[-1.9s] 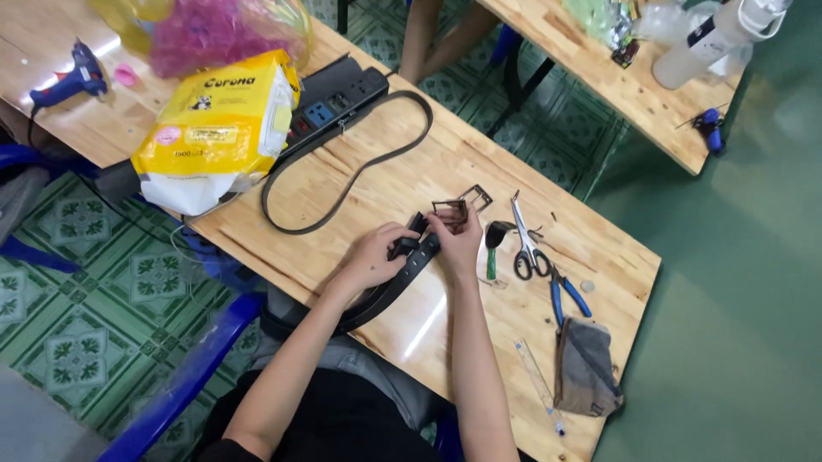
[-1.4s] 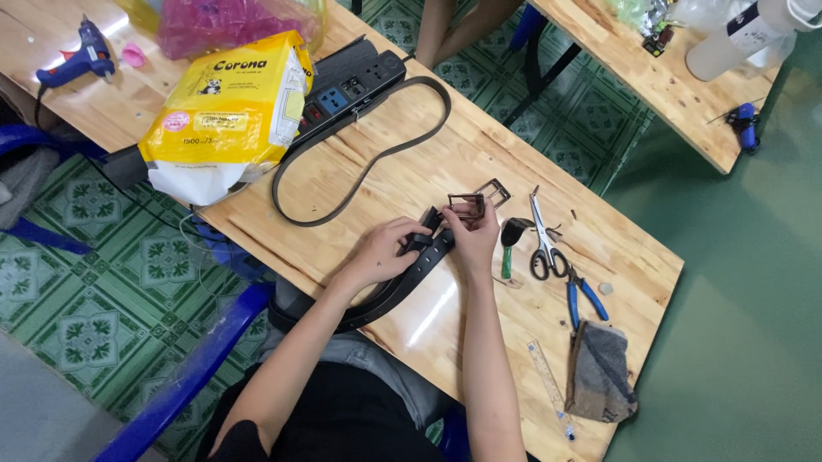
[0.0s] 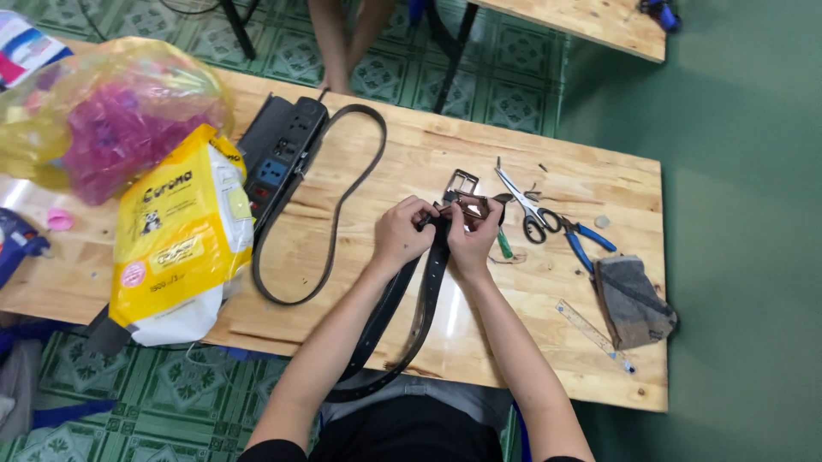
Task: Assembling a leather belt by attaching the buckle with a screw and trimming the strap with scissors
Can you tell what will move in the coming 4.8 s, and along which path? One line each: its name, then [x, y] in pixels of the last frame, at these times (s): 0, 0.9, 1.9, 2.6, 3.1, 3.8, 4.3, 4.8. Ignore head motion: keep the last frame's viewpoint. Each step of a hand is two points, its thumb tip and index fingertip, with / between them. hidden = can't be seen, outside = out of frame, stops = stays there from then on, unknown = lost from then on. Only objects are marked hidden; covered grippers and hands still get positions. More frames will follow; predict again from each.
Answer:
metal belt buckle: [471, 209] [446, 217] [448, 211] [442, 205] [449, 207] [446, 200] [446, 198] [438, 198]
left hand: [429, 228]/[437, 217] [428, 231]/[434, 216] [438, 219]/[431, 213] [438, 214]/[431, 214] [431, 212]/[432, 214] [426, 206]/[433, 211] [426, 204]/[434, 205] [418, 201]/[429, 201]
right hand: [455, 203]/[476, 199] [439, 213]/[448, 206] [445, 207]/[437, 198] [452, 202]/[445, 197] [453, 199]/[447, 193] [458, 201]/[455, 186] [445, 207]/[454, 182] [439, 210]/[451, 181]

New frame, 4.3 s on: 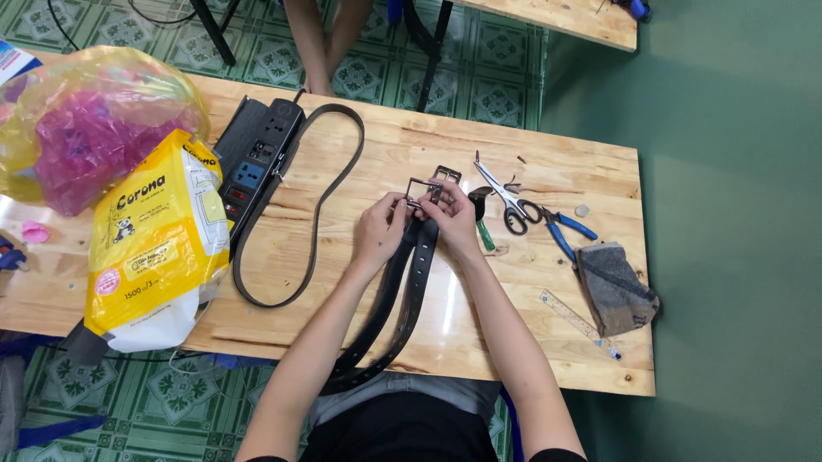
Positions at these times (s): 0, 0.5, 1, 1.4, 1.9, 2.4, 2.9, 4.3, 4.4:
metal belt buckle: [423, 194] [415, 194] [414, 194] [416, 195] [416, 195] [420, 200] [418, 197] [406, 194] [404, 194]
left hand: [402, 201]/[411, 201] [395, 198]/[406, 197] [401, 197]/[403, 192] [403, 196]/[405, 190] [408, 200]/[408, 195] [411, 202]/[411, 200] [408, 200]/[409, 198] [402, 196]/[394, 186] [404, 196]/[393, 184]
right hand: [423, 203]/[431, 178] [418, 206]/[428, 177] [418, 205]/[423, 188] [420, 203]/[420, 192] [428, 198]/[427, 198] [431, 199]/[431, 204] [432, 198]/[430, 198] [421, 204]/[421, 195] [419, 206]/[419, 197]

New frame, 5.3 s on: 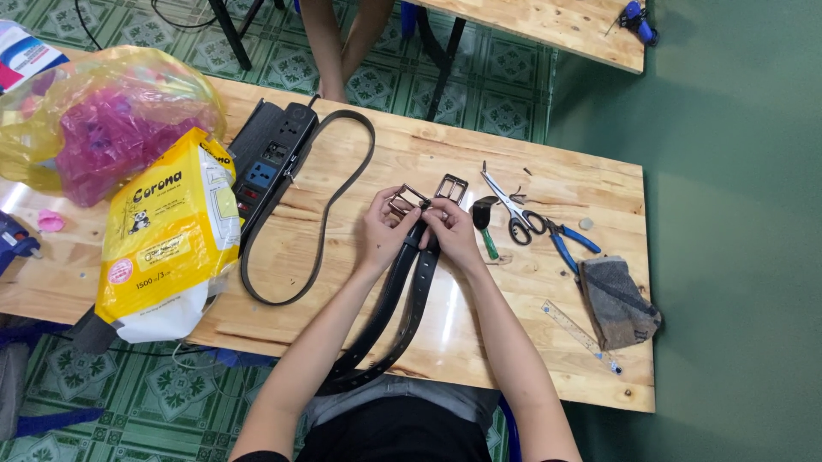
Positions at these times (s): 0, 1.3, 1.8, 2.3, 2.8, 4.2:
metal belt buckle: [408, 201] [400, 196] [390, 198] stops
left hand: [416, 211]/[403, 187] [396, 209]/[380, 182] [393, 210]/[385, 190] [390, 211]/[386, 196] [423, 244]/[427, 221] [414, 222]/[409, 215]
right hand: [425, 214]/[423, 202] [428, 215]/[421, 208] [429, 214]/[422, 206] [427, 216]/[421, 209] [442, 212]/[436, 207] [407, 233]/[421, 194]

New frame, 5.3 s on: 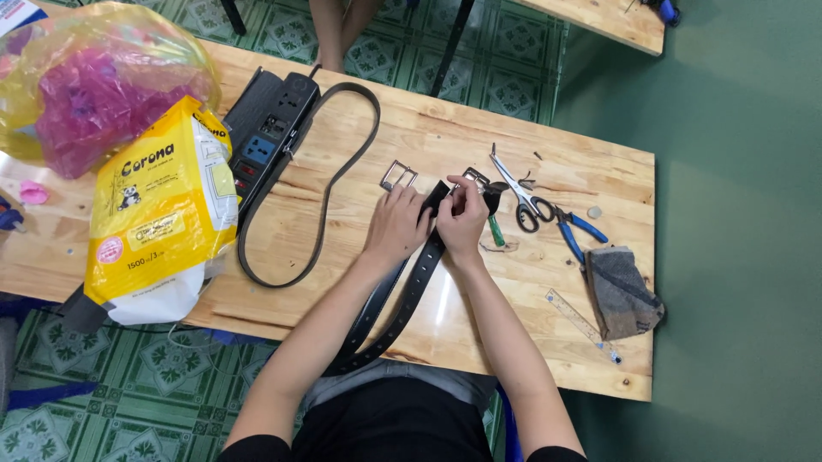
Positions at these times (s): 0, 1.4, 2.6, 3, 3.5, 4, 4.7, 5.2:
metal belt buckle: [398, 177] [403, 186] [388, 181] [408, 194] [407, 189] [410, 192] stops
short black leather tab: [493, 195] [493, 195] hidden hidden [469, 197] [457, 201] [455, 202] [463, 206]
left hand: [432, 209]/[426, 202] [400, 196]/[398, 192] [381, 169]/[383, 173] [430, 202]/[422, 188] [429, 197]/[421, 187] [433, 201]/[427, 192] [432, 200]/[427, 192] [435, 207]/[432, 193]
right hand: [451, 198]/[449, 178] [482, 206]/[477, 203] [459, 208]/[457, 199] [473, 202]/[470, 193] [468, 206]/[488, 185] [466, 212]/[473, 190] [474, 206]/[480, 188] [468, 214]/[475, 186]

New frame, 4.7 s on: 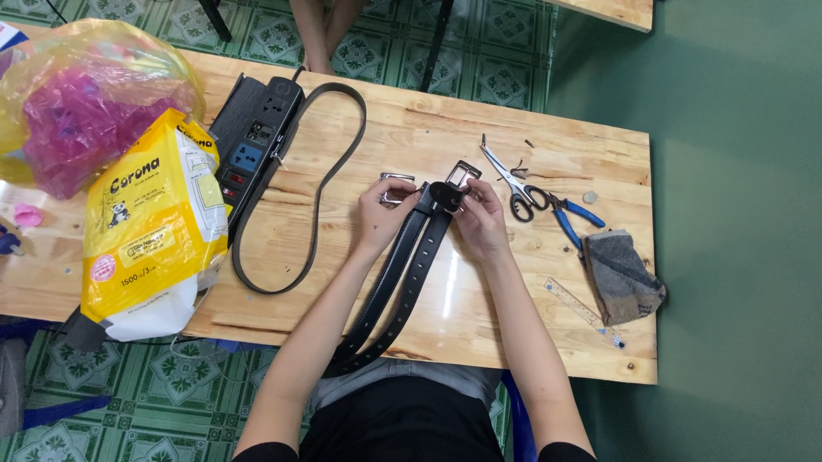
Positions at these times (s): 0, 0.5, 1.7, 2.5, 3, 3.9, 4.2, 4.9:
metal belt buckle: [397, 189] [402, 192] [415, 194] [415, 187] [410, 178] [414, 181] [419, 185] [415, 193]
short black leather tab: [444, 195] [451, 198] [432, 204] [430, 196] [451, 187] [422, 202] [428, 197] [424, 192]
left hand: [421, 195]/[415, 187] [424, 201]/[419, 188] [428, 216]/[425, 191] [424, 202]/[424, 173] [416, 195]/[404, 166] [423, 199]/[407, 167] [430, 210]/[420, 171] [428, 210]/[416, 162]
right hand: [464, 198]/[468, 179] [457, 206]/[462, 178] [435, 217]/[435, 197] [433, 214]/[433, 193] [457, 198]/[460, 186] [428, 210]/[437, 193] [426, 210]/[441, 209] [429, 207]/[440, 193]

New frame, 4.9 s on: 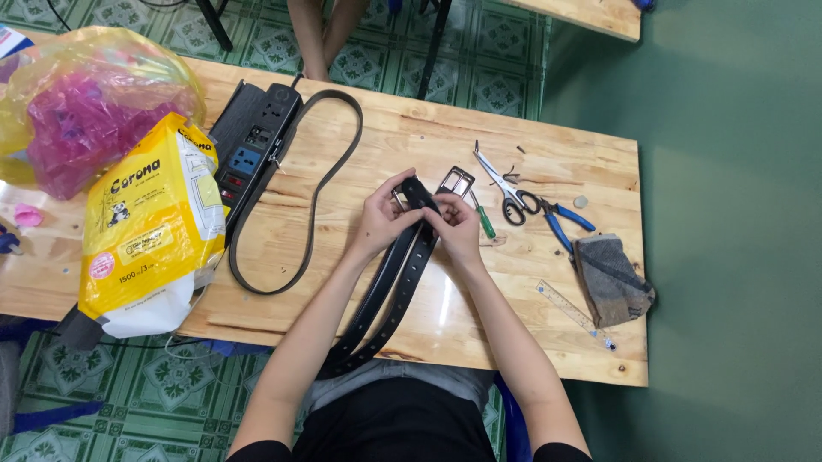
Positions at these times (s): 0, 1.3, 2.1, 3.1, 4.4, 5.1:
metal belt buckle: [408, 195] [410, 194] [410, 192] [406, 188] [385, 198] [380, 195]
short black leather tab: [417, 195] [414, 202] [412, 195] [406, 189] [389, 179] [389, 180]
left hand: [421, 212]/[410, 166] [408, 193]/[410, 178] [419, 199]/[414, 184] [413, 194]/[406, 175] [389, 181]/[373, 171] [388, 182]/[380, 174]
right hand: [422, 210]/[434, 196] [414, 229]/[420, 194] [415, 220]/[431, 194] [412, 221]/[419, 215] [442, 204]/[439, 194] [417, 219]/[421, 203]

